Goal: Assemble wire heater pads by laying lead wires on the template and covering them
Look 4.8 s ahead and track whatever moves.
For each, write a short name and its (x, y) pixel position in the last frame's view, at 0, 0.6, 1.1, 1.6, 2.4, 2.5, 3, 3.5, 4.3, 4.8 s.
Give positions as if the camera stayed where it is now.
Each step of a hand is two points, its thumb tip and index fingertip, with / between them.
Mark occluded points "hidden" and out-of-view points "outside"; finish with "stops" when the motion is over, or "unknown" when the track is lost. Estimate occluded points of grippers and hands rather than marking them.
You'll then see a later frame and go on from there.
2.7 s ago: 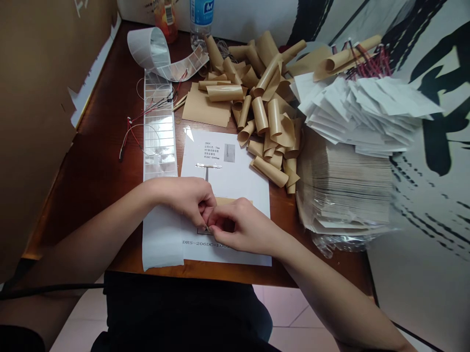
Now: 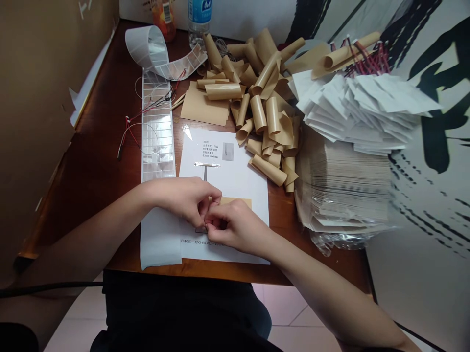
brown backing paper: (229, 202) (228, 201) (228, 202) (227, 203) (230, 205) (230, 205) (231, 205) (229, 205) (224, 210) (272, 204)
white adhesive pad: hidden hidden hidden hidden hidden hidden hidden (202, 224) (210, 218) (224, 216)
left hand: (200, 231)/(209, 218) (194, 229)/(207, 218) (194, 229)/(203, 219) (193, 228)/(199, 218) (191, 221)/(198, 213) (190, 221)/(198, 214) (197, 224)/(199, 219) (195, 221)/(200, 215) (194, 221)/(202, 204) (195, 228)/(200, 206)
right hand: (213, 228)/(215, 235) (217, 227)/(219, 231) (209, 228)/(210, 229) (216, 230)/(216, 234) (203, 231)/(206, 229) (203, 229)/(207, 232) (206, 228)/(207, 231) (216, 227)/(217, 231) (227, 213)/(238, 227) (291, 196)/(324, 215)

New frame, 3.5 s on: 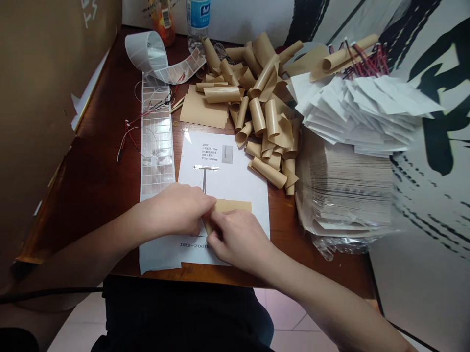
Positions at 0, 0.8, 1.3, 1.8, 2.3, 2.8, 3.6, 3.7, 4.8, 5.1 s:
brown backing paper: (229, 208) (223, 214) (272, 207) (325, 132) (356, 85) (380, 45) (360, 49) stops
white adhesive pad: (201, 229) (208, 223) (223, 221) (227, 218) (229, 221) (220, 224) stops
red and black lead wire with heating loop: (129, 134) (129, 134) (129, 134) (129, 134) (129, 134) (129, 134) (127, 137) (124, 133) (212, 176) (214, 178)
left hand: (195, 225)/(200, 219) (194, 225)/(202, 207) (195, 232)/(199, 209) (193, 231)/(193, 211) (196, 224)/(191, 219) (196, 181)/(187, 185) (116, 144)/(116, 146) (116, 135)/(114, 141) (222, 160)/(215, 150) (222, 163)/(213, 164)
right hand: (216, 231)/(217, 234) (227, 216)/(238, 231) (292, 199)/(325, 219) (322, 136)/(330, 148) (351, 111)/(345, 106) (342, 90)/(345, 76) (266, 147)/(258, 153) (255, 153)/(246, 159) (216, 184)/(212, 174) (260, 153)/(243, 163)

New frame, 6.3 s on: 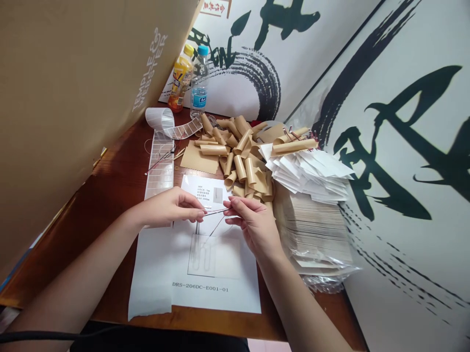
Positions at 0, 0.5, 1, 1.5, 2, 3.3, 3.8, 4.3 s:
red and black lead wire with heating loop: (216, 213) (213, 214) (212, 220) (208, 223) (206, 224) (221, 236) (207, 241) (212, 231)
left hand: (206, 218)/(206, 220) (212, 216)/(209, 222) (217, 213)/(211, 218) (216, 211)/(208, 214) (203, 204)/(200, 203) (222, 226)/(218, 231) (222, 229)/(216, 234) (222, 217)/(214, 224)
right hand: (230, 198)/(228, 199) (234, 198)/(221, 197) (226, 201)/(221, 203) (221, 208)/(215, 213) (217, 209)/(214, 214) (224, 205)/(228, 217) (213, 211)/(225, 224) (216, 210)/(219, 217)

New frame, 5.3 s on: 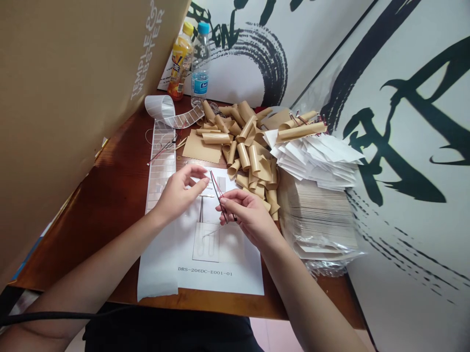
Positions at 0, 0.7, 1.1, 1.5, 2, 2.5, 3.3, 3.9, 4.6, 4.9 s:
red and black lead wire with heating loop: (220, 198) (220, 195) (209, 194) (213, 194) (215, 190) (217, 191) (216, 197) (211, 207) (204, 204) (203, 206)
left hand: (209, 181)/(208, 173) (207, 183)/(211, 184) (204, 191)/(205, 196) (204, 193)/(205, 196) (205, 192)/(203, 195) (205, 194)/(204, 197) (203, 194)/(205, 196) (202, 196)/(202, 202) (194, 193)/(208, 184) (195, 195)/(205, 194)
right hand: (219, 199)/(222, 202) (226, 200)/(222, 191) (213, 208)/(215, 192) (239, 189)/(229, 182) (300, 170)/(284, 181) (259, 179)/(261, 172) (212, 206)/(217, 184) (202, 213)/(200, 194) (206, 213)/(196, 210) (203, 216)/(197, 218)

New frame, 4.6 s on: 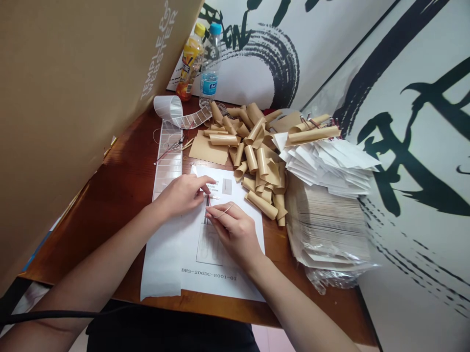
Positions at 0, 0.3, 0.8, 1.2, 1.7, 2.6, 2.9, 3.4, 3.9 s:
red and black lead wire with heating loop: (210, 205) (209, 207) (211, 213) (214, 212) (215, 216) (211, 214) stops
left hand: (199, 193)/(215, 185) (200, 195)/(211, 195) (204, 198)/(210, 197) (207, 207)/(205, 205) (208, 205)/(205, 206) (202, 197)/(210, 193) (204, 199)/(207, 197) (207, 209)/(207, 198) (207, 209)/(207, 197)
right hand: (212, 214)/(202, 211) (209, 218)/(202, 219) (210, 225)/(207, 231) (215, 218)/(215, 224) (237, 203)/(245, 200) (205, 229)/(203, 237) (204, 231)/(207, 243) (205, 234)/(208, 247) (204, 234)/(209, 249)

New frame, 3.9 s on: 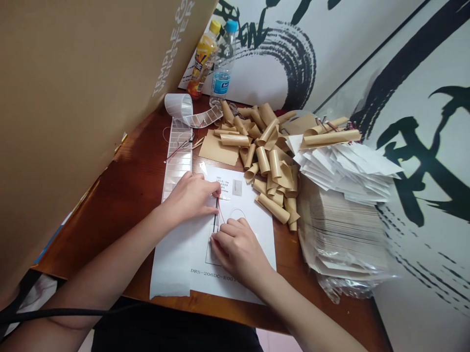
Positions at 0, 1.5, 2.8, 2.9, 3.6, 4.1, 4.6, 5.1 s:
left hand: (217, 210)/(216, 197) (217, 222)/(219, 201) (218, 215)/(222, 198) (217, 207)/(222, 197) (214, 194)/(224, 190) (218, 202)/(222, 194) (220, 207)/(220, 198) (220, 216)/(221, 198)
right hand: (214, 234)/(219, 250) (214, 237)/(213, 244) (232, 226)/(223, 219) (231, 224)/(223, 217) (225, 224)/(218, 229) (218, 227)/(214, 234) (218, 229)/(214, 237) (220, 234)/(216, 246)

